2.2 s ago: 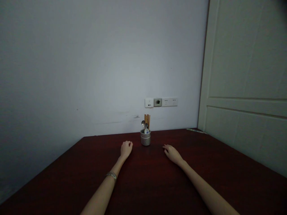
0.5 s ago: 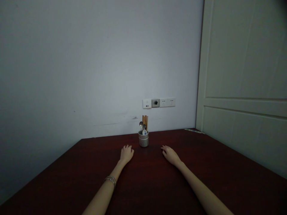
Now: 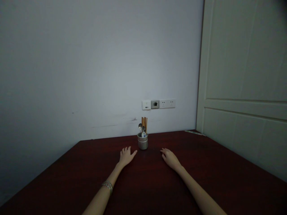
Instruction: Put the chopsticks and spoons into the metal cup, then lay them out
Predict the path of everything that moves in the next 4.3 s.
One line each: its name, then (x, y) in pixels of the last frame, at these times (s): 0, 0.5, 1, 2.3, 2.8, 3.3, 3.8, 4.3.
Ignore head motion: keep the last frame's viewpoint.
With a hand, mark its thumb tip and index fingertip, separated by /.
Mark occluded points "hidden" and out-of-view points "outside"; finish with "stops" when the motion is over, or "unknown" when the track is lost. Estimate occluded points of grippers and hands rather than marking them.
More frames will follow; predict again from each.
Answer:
metal cup: (143, 142) (143, 142) (143, 142) (123, 142) (99, 152) (94, 157) stops
long thin metal spoon: (140, 127) (140, 127) (141, 127) (119, 127) (95, 136) (89, 140) stops
wide metal spoon: (143, 129) (143, 129) (144, 129) (122, 129) (99, 138) (93, 141) stops
white ceramic spoon: (143, 134) (144, 135) (144, 134) (123, 135) (100, 144) (95, 148) (96, 149) (97, 150)
left hand: (136, 150)/(131, 147) (145, 142)/(138, 135) (146, 141)/(142, 135) (124, 141)/(121, 136) (102, 150)/(97, 145) (98, 153)/(90, 149) (100, 154)/(91, 151) (98, 158)/(89, 150)

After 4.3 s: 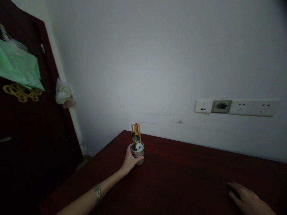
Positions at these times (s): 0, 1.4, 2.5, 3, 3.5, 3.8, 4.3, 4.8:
long thin metal spoon: (134, 138) (133, 135) (127, 141) (128, 144) (126, 143) stops
left hand: (141, 157)/(133, 144) (134, 140)/(134, 140) (128, 140)/(127, 141) (132, 145)/(129, 146) (128, 133)/(128, 136) (130, 129)/(130, 133) (135, 133)/(134, 136) (136, 138)/(136, 139)

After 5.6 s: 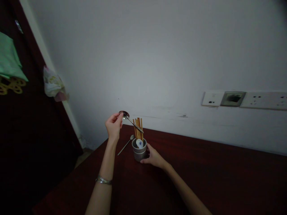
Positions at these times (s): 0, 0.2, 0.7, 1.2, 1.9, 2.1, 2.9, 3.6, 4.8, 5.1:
wide metal spoon: (132, 122) (137, 129) (152, 126) (155, 137) (152, 139) (152, 140) stops
white ceramic spoon: (139, 143) (139, 143) (139, 143) (139, 144) (139, 144) (140, 144) (143, 134) (116, 147) (102, 157) (102, 157)
left hand: (123, 114)/(122, 115) (129, 116)/(129, 118) (142, 122)/(142, 121) (137, 139)/(137, 139) (139, 142)/(139, 142) (139, 142)/(139, 142) (141, 127)/(140, 129) (117, 133)/(117, 136) (109, 148)/(107, 151) (109, 149)/(108, 150)
right hand: (142, 162)/(142, 143) (152, 145)/(150, 140) (154, 135)/(153, 137) (158, 142)/(157, 141) (158, 141)/(156, 141) (159, 142)/(156, 140) (161, 142)/(158, 138) (136, 155)/(129, 149) (141, 192)/(132, 193) (140, 193)/(133, 195)

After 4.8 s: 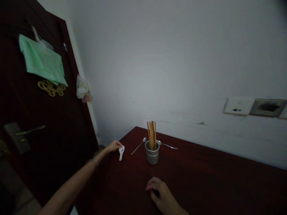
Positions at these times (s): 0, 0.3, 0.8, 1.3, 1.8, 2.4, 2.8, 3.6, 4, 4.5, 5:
long thin metal spoon: (139, 146) (139, 146) (139, 146) (139, 146) (141, 146) (140, 146) (142, 150) (139, 158) stops
wooden chopstick: hidden hidden hidden hidden hidden hidden hidden hidden hidden (148, 134) (144, 128)
wooden chopstick: hidden hidden hidden hidden hidden hidden hidden hidden hidden (153, 134) (156, 125)
left hand: (124, 147)/(122, 149) (124, 147)/(123, 148) (123, 145)/(123, 144) (137, 146)/(136, 146) (140, 150)/(138, 152) (139, 151)/(138, 153) (139, 156)/(137, 157) (147, 132)/(148, 129) (151, 135)/(151, 134) (151, 136)/(151, 135) (145, 123)/(145, 122)
right hand: (154, 192)/(146, 191) (153, 192)/(146, 193) (153, 193)/(146, 193) (173, 147)/(171, 141) (171, 150)/(170, 152) (171, 155)/(169, 154) (173, 150)/(172, 151) (166, 140)/(164, 137) (157, 126)/(157, 122) (154, 123)/(152, 122) (157, 109)/(155, 107)

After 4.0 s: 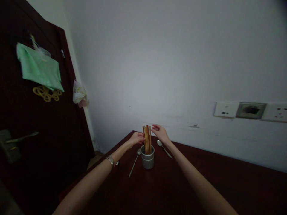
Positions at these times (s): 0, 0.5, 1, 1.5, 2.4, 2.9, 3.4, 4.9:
wooden chopstick: hidden (144, 138) (138, 133) (136, 143) (94, 191) (94, 188) (94, 187) hidden
wooden chopstick: hidden (148, 138) (150, 129) (144, 158) (135, 194) (131, 210) (118, 189) (123, 191)
left hand: (146, 139)/(147, 138) (146, 140)/(146, 140) (140, 127)/(140, 127) (140, 131)/(143, 130) (107, 177)/(105, 175) (104, 172)/(101, 172) (106, 171)/(102, 172) (150, 137)/(150, 136)
right hand: (152, 130)/(152, 126) (149, 127)/(147, 126) (151, 113)/(150, 111) (140, 119)/(138, 116) (109, 189)/(108, 186) (121, 206)/(118, 196) (117, 187)/(114, 186) (168, 151)/(167, 156)

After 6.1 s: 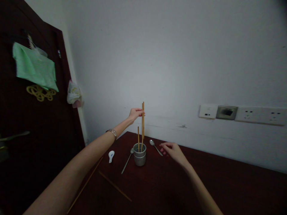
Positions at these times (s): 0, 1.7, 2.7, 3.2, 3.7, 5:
wooden chopstick: (143, 124) (133, 136) (127, 143) stops
wooden chopstick: (144, 121) (173, 149) (173, 153) stops
pair of wooden chopsticks: (140, 140) (140, 140) (140, 140) (140, 139) (138, 135) (163, 163)
left hand: (144, 111)/(144, 111) (136, 137)/(134, 138) (137, 126)/(142, 129) (143, 138)/(145, 138) (141, 128)/(142, 129) (164, 146)/(166, 147)
right hand: (161, 144)/(159, 148) (174, 154)/(172, 156) (177, 150)/(176, 151) (177, 151)/(175, 151) (178, 149)/(177, 149) (165, 163)/(164, 164)

